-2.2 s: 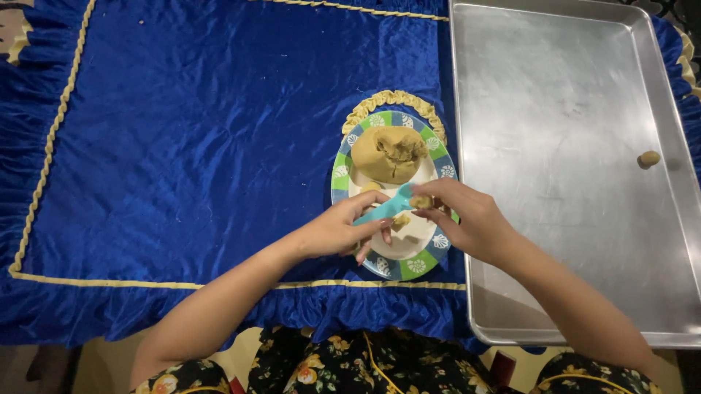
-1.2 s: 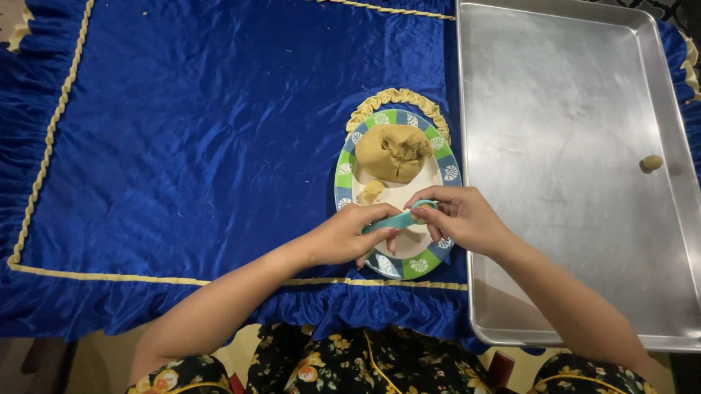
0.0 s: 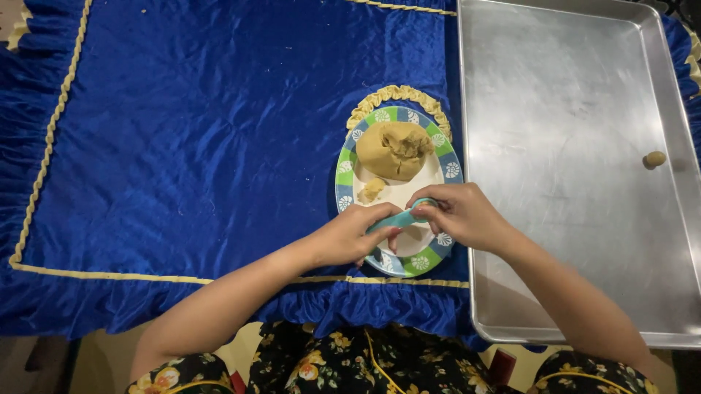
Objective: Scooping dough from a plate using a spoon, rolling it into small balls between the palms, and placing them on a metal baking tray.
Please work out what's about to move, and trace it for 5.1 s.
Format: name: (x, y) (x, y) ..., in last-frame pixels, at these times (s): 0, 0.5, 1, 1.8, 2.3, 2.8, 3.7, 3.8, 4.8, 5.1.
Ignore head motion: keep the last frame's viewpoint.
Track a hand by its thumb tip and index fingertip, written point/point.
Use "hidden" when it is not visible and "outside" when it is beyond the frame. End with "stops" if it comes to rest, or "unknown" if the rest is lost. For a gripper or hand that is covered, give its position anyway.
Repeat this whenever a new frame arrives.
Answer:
turquoise measuring spoon: (401, 219) (401, 221) (400, 221) (403, 222) (398, 209) (395, 209) (395, 208) (394, 207) (383, 203) (372, 215)
small dough ball: (424, 206) (427, 209) (424, 215) (429, 214) (423, 199) (421, 199) (419, 201) (419, 203) (458, 176) (472, 166)
left hand: (392, 228)/(408, 223) (394, 228)/(409, 226) (397, 229)/(412, 227) (395, 229)/(412, 231) (392, 218)/(405, 216) (393, 217)/(408, 213) (393, 216)/(407, 214) (393, 213)/(407, 211) (379, 211)/(365, 200) (436, 198)/(428, 134)
right hand: (416, 206)/(406, 201) (414, 214)/(404, 203) (419, 199)/(406, 206) (413, 228)/(408, 214) (422, 218)/(409, 175) (417, 215)/(406, 192) (415, 214)/(408, 190) (412, 213)/(407, 195) (446, 182)/(434, 183) (461, 177)/(449, 157)

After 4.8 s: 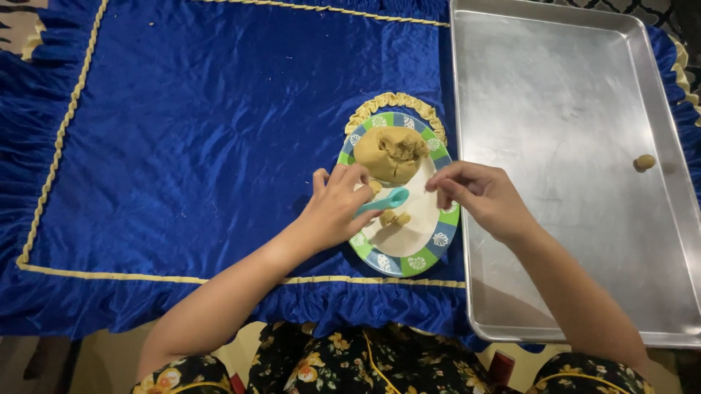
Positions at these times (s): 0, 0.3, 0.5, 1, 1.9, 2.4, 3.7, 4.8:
turquoise measuring spoon: (380, 205) (366, 209) stops
small dough ball: (450, 176) (463, 166) (441, 159) hidden hidden hidden hidden hidden
left hand: (376, 214)/(363, 203) (429, 196)/(419, 136) (383, 78)/(425, 23) (374, 208)/(406, 115) (426, 158)/(432, 93) (386, 100)/(428, 71) (413, 131)/(438, 92) (399, 109)/(451, 88)
right hand: (440, 183)/(429, 185) (453, 177)/(441, 158) (432, 170)/(431, 141) (404, 210)/(438, 99) (414, 221)/(410, 115) (385, 272)/(372, 169) (412, 254)/(382, 162) (380, 278)/(354, 189)

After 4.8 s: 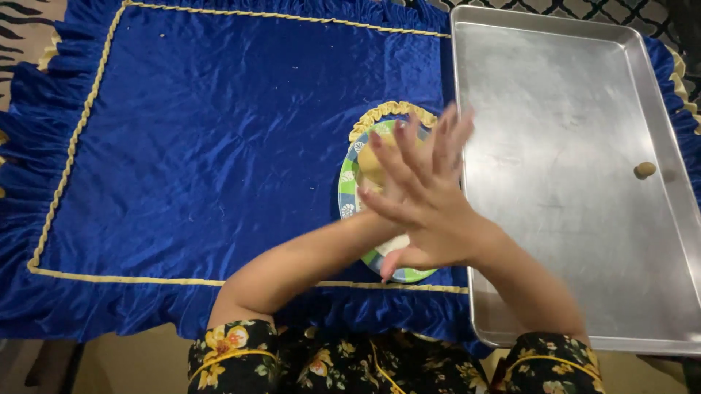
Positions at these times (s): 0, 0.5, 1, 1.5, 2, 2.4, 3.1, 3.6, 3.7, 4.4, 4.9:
left hand: (400, 118)/(451, 97) (439, 127)/(505, 100) (446, 161)/(462, 125) (400, 117)/(449, 90) (418, 147)/(446, 109) (409, 119)/(460, 103) (412, 126)/(463, 123) (411, 113)/(457, 97) (411, 116)/(461, 100) (418, 122)/(459, 110) (427, 110)/(506, 83)
right hand: (382, 282)/(357, 195) (407, 248)/(368, 169) (423, 210)/(422, 113) (398, 231)/(382, 139) (410, 203)/(401, 123) (396, 227)/(370, 150) (412, 200)/(405, 119) (384, 258)/(373, 156) (382, 282)/(352, 207) (399, 222)/(377, 149) (380, 268)/(351, 187)

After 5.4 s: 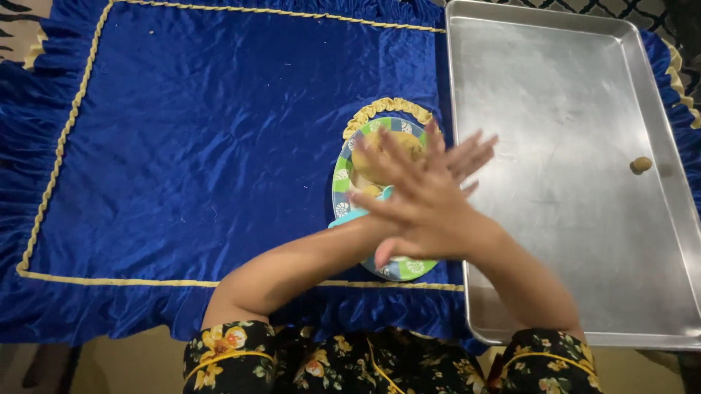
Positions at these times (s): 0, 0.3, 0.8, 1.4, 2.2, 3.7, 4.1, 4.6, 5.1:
small dough ball: hidden hidden hidden hidden hidden hidden (403, 159) (472, 166) (462, 174)
left hand: (399, 141)/(464, 108) (406, 116)/(443, 83) (432, 118)/(468, 97) (412, 161)/(443, 134) (387, 189)/(419, 117) (437, 136)/(462, 137) (392, 98)/(438, 96) (470, 155)/(499, 127) (477, 188)/(494, 130)
right hand: (389, 243)/(364, 165) (377, 253)/(364, 161) (371, 286)/(343, 203) (394, 244)/(370, 155) (402, 200)/(401, 109) (427, 189)/(447, 104) (411, 180)/(400, 156) (452, 161)/(465, 148) (450, 177)/(472, 170)

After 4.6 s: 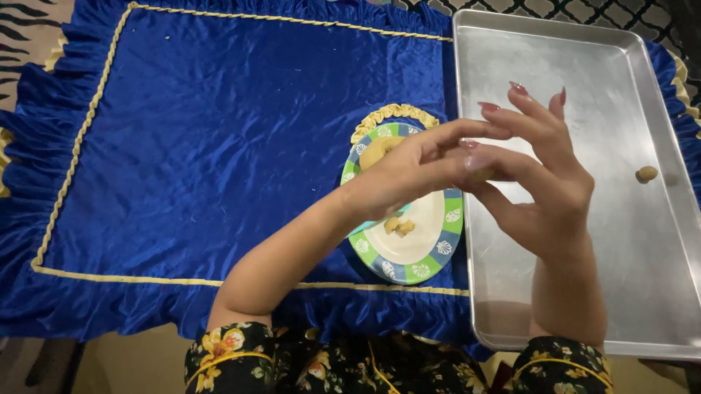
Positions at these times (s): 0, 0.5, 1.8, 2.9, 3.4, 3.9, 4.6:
small dough ball: (479, 173) (468, 181) (465, 182) (467, 181) (469, 181) (470, 181) (490, 163)
left hand: (478, 162)/(506, 136) (485, 195)/(501, 138) (475, 196)/(497, 156) (474, 191)/(494, 153) (475, 191)/(497, 167) (471, 166)/(492, 148) (468, 145)/(501, 113)
right hand: (459, 168)/(472, 156) (457, 184)/(479, 177) (452, 186)/(479, 190) (455, 180)/(480, 182) (447, 186)/(471, 188) (443, 183)/(482, 177) (468, 167)/(502, 147)

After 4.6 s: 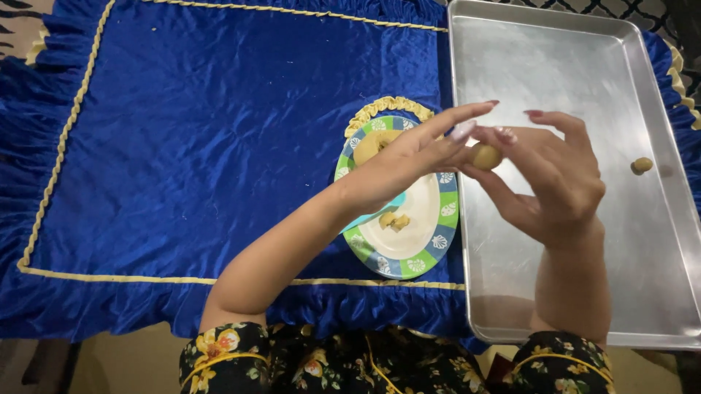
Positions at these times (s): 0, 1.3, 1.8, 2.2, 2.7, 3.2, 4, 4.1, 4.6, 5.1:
turquoise measuring spoon: (373, 213) (373, 213) (373, 213) (373, 213) (373, 213) (373, 213) (378, 204) (376, 203) (323, 155) (338, 156)
small dough ball: (485, 156) (643, 147) (623, 152) (620, 158) stops
left hand: (463, 139)/(496, 105) (399, 205)/(406, 182) (389, 199)/(399, 176) (387, 197)/(396, 173) (387, 197)/(394, 175) (390, 197)/(397, 179) (389, 208)/(365, 192) (386, 211)/(365, 197) (328, 153)/(317, 178) (342, 152)/(330, 177)
right hand: (463, 161)/(498, 141) (634, 152)/(644, 139) (617, 157)/(622, 147) (674, 165)/(665, 147) (641, 168)/(640, 154) (638, 170)/(625, 153) (551, 171)/(554, 147) (517, 183)/(524, 154) (405, 210)/(395, 196) (376, 198)/(384, 200)

